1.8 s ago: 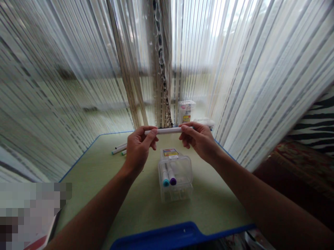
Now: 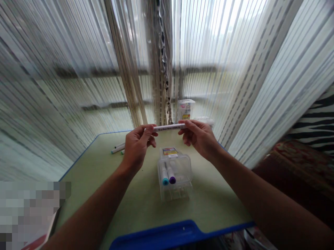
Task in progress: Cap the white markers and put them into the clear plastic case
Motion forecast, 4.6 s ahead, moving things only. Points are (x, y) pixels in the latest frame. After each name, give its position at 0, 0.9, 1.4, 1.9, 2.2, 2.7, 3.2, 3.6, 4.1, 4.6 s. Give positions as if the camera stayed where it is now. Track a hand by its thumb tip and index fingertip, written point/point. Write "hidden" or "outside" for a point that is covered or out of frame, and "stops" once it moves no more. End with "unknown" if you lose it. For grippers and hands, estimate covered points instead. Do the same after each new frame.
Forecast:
left hand: (155, 127)/(157, 128) (156, 129)/(158, 129) (160, 131)/(158, 132) (153, 128)/(157, 129) (150, 127)/(157, 128) (155, 129)/(156, 128) (152, 126)/(153, 125) (152, 125)/(154, 127) (150, 127)/(152, 125) (148, 128)/(151, 124)
right hand: (185, 120)/(179, 124) (185, 121)/(180, 124) (180, 126)/(178, 128) (184, 123)/(178, 127) (187, 119)/(179, 125) (184, 121)/(181, 126) (186, 120)/(180, 123) (186, 119)/(182, 123) (183, 123)/(181, 122) (186, 123)/(182, 122)

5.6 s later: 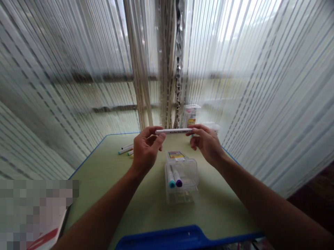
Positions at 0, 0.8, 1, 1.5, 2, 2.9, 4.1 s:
white marker with dark green cap: (176, 131) (184, 136) (186, 137) (186, 136) (186, 136) (184, 135) (178, 135)
left hand: (167, 136)/(163, 131) (184, 147)/(185, 135) (182, 145)/(186, 136) (177, 144)/(182, 139) (177, 143)/(183, 140) (180, 144)/(183, 131) (167, 140)/(167, 136)
right hand: (192, 130)/(189, 129) (190, 134)/(187, 131) (190, 133)/(187, 131) (191, 132)/(189, 130) (191, 133)/(188, 130) (191, 133)/(189, 130) (187, 140)/(187, 130)

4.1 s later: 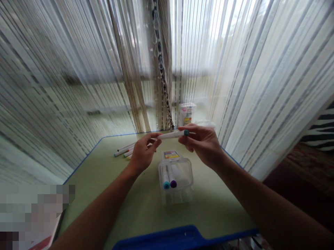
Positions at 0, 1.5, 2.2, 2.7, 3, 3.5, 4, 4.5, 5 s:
white marker with dark green cap: (171, 135) (175, 130) (168, 134) (162, 141) (169, 145) (176, 147) (212, 186) (182, 182) (176, 176)
left hand: (162, 140)/(162, 136) (157, 139)/(161, 136) (147, 134)/(153, 134) (139, 135)/(146, 135) (145, 138)/(152, 139) (152, 147)/(161, 145) (157, 144)/(164, 147) (160, 145)/(166, 151) (160, 145)/(165, 152)
right hand: (179, 140)/(179, 130) (186, 127)/(190, 126) (178, 139)/(177, 131) (178, 152)/(169, 143) (185, 159)/(178, 147) (193, 157)/(188, 144) (251, 212)/(236, 189) (199, 199)/(186, 190) (184, 188)/(175, 180)

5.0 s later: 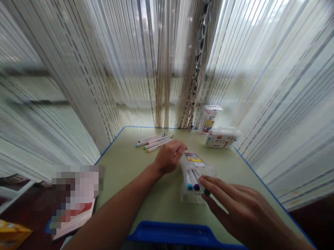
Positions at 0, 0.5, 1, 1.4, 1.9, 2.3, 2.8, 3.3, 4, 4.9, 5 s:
white marker with yellow cap: (156, 148) (156, 148) (156, 148) (165, 144) (173, 144) (196, 145) (191, 144) (191, 143) (195, 144) stops
left hand: (185, 146)/(187, 153) (184, 146)/(187, 152) (180, 145)/(181, 148) (161, 145)/(164, 142) (168, 146)/(169, 146) (186, 146)/(188, 144) (179, 136)/(181, 142) (179, 137)/(180, 138) (182, 138)/(181, 136) (183, 139)/(181, 135) (184, 140)/(181, 136)
right hand: (210, 194)/(200, 184) (207, 190)/(197, 183) (219, 165)/(210, 164) (201, 134)/(198, 136) (198, 140)/(195, 142) (197, 137)/(195, 139) (201, 135)/(200, 138) (201, 134)/(198, 138) (201, 138)/(198, 137) (200, 139)/(199, 135) (200, 140)/(198, 136)

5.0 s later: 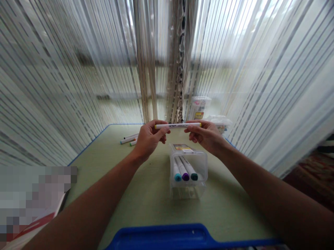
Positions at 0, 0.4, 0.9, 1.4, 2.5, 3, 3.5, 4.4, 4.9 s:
left hand: (171, 129)/(168, 126) (169, 126)/(167, 127) (170, 127)/(169, 125) (168, 126)/(169, 127) (159, 122)/(166, 122) (169, 127)/(167, 126) (166, 125)/(167, 124) (171, 125)/(167, 127) (167, 123)/(166, 124)
right hand: (188, 127)/(187, 124) (188, 124)/(187, 126) (187, 128)/(186, 124) (189, 124)/(187, 127) (196, 121)/(189, 119) (189, 125)/(188, 124) (192, 121)/(188, 121) (188, 125)/(187, 126) (190, 122)/(188, 123)

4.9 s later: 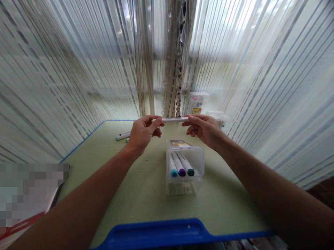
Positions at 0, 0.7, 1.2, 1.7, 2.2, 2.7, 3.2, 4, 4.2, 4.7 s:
left hand: (164, 119)/(163, 120) (157, 117)/(162, 118) (169, 124)/(163, 123) (166, 122)/(163, 121) (158, 117)/(162, 118) (160, 119)/(162, 119) (166, 124)/(162, 127) (155, 118)/(161, 119) (154, 119)/(160, 119) (167, 124)/(164, 126)
right hand: (188, 117)/(185, 119) (192, 116)/(186, 117) (185, 121)/(186, 121) (187, 119)/(187, 121) (190, 116)/(186, 116) (191, 117)/(187, 117) (183, 123)/(186, 124) (191, 118)/(185, 118) (191, 117)/(185, 118) (183, 123)/(183, 124)

